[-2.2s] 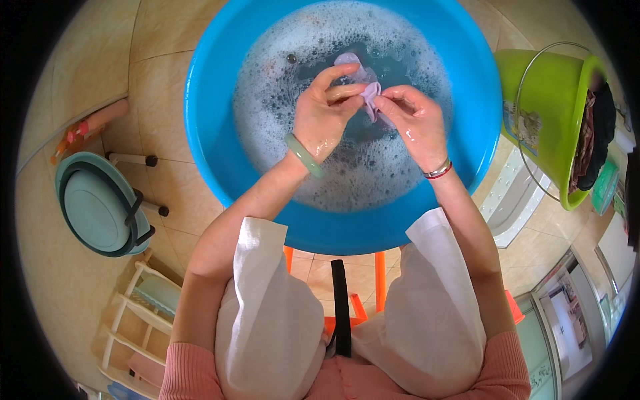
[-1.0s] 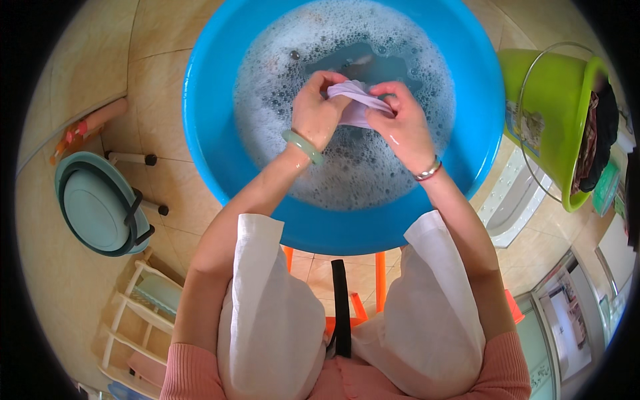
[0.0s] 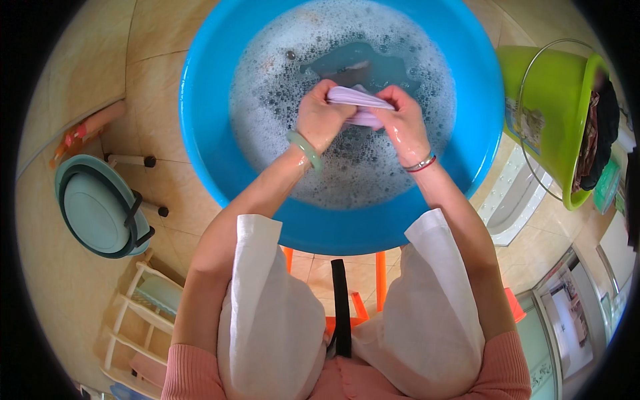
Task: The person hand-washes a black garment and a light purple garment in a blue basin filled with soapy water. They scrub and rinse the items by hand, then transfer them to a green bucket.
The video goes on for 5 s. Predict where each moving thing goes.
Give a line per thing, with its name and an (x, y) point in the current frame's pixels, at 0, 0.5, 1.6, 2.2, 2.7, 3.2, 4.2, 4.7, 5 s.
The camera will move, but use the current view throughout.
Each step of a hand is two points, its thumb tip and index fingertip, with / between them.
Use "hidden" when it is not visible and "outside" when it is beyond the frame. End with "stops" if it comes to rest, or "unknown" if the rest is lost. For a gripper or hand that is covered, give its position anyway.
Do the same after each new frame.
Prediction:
light purple sock: (360, 104) (358, 97) (365, 89) (339, 78) (339, 82) (395, 103) (373, 98) (364, 114) (366, 115)
left hand: (353, 103)/(350, 94) (340, 77)/(362, 98) (311, 86)/(305, 68) (245, 60)/(258, 56) (270, 60)/(268, 59) (335, 95)/(327, 84) (364, 108)/(358, 105) (351, 115)/(356, 113) (352, 111)/(356, 104)
right hand: (368, 105)/(372, 104) (385, 79)/(371, 82) (442, 72)/(435, 74) (434, 76)/(429, 79) (420, 88)/(417, 86) (412, 92)/(400, 94) (391, 104)/(394, 89) (378, 118)/(381, 109) (381, 126)/(381, 118)

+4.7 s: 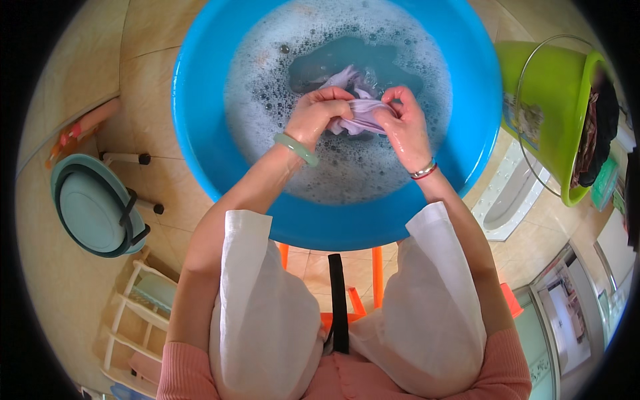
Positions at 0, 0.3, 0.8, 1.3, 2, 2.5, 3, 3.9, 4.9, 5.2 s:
light purple sock: (360, 108) (362, 109) (369, 111) (365, 99) (369, 101) (356, 106) (361, 106) (361, 99) (351, 97) (349, 94)
left hand: (347, 109)/(352, 107) (347, 105)/(352, 98) (365, 118)/(362, 102) (355, 95)/(355, 97) (378, 121)/(368, 119) (348, 101)/(347, 93) (349, 102)/(344, 97) (347, 88)/(359, 93) (334, 74)/(336, 81) (326, 68)/(340, 76)
right hand: (374, 112)/(377, 103) (377, 120)/(377, 112) (387, 113)/(383, 102) (381, 106)/(390, 100) (378, 94)/(391, 89) (372, 120)/(379, 111) (373, 108)/(371, 103) (406, 87)/(397, 86) (369, 77)/(372, 75) (317, 98)/(329, 98)

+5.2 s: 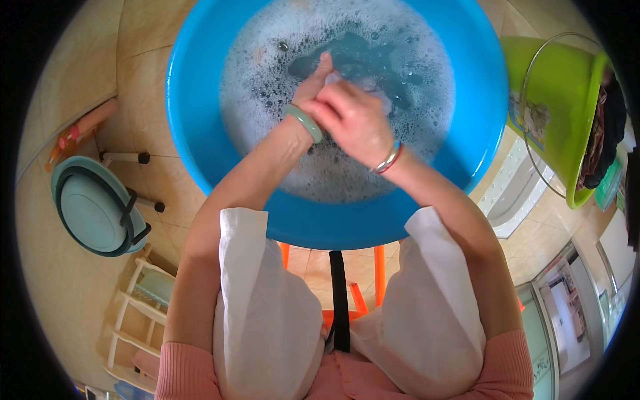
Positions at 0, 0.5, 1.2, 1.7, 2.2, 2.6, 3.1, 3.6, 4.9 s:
light purple sock: (352, 90) (343, 89) (330, 87) (377, 97) (350, 84) (344, 102) (346, 75) (337, 87) (382, 82)
left hand: (329, 62)/(343, 70) (326, 81)/(338, 90) (297, 52)/(319, 59) (397, 161)/(408, 153) (346, 57)/(357, 66) (340, 74)/(352, 71) (301, 71)/(315, 69) (332, 62)/(344, 76) (351, 74)/(371, 91)
right hand: (319, 94)/(331, 94) (319, 69)/(327, 80) (366, 94)/(366, 93) (385, 92)/(369, 67) (317, 132)/(315, 120) (338, 63)/(347, 72) (381, 77)/(386, 60) (292, 131)/(304, 130) (386, 92)/(387, 63)

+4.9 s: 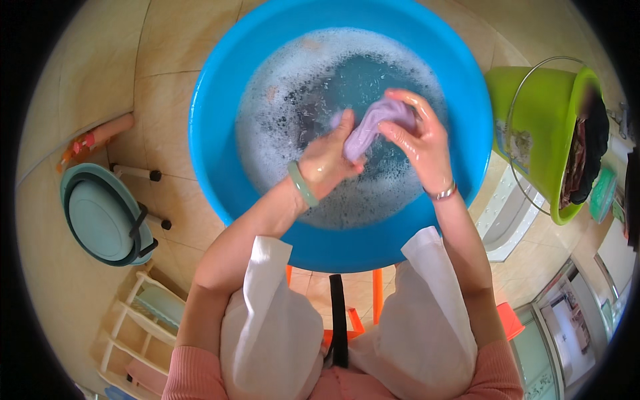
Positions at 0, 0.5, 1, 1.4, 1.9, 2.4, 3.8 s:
light purple sock: (376, 122) (390, 121) (390, 133) (390, 141) (598, 154) (517, 93) (466, 31)
left hand: (349, 115)/(367, 130) (405, 167)/(399, 184) (385, 182)/(374, 178) (379, 136)/(385, 144) (390, 128)/(394, 121) (319, 124)/(323, 111) (331, 119)/(338, 101)
right hand: (379, 132)/(380, 106) (380, 112)/(365, 88) (379, 110)/(385, 138) (415, 137)/(406, 116) (604, 202)/(615, 181) (531, 119)/(536, 103) (455, 41)/(452, 35)

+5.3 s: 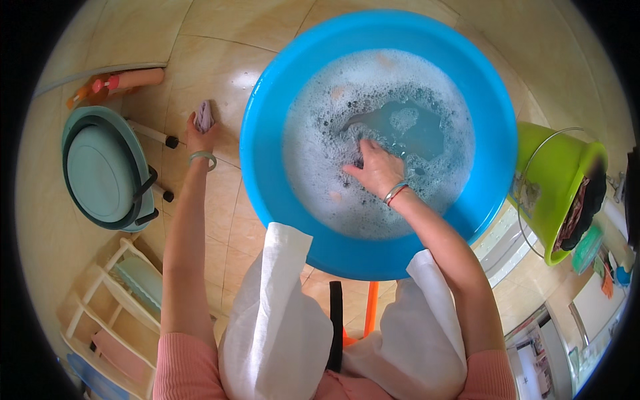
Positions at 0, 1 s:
left hand: (216, 122)/(197, 115) (343, 135)/(339, 115)
right hand: (350, 165)/(361, 147) (402, 152)/(400, 152)

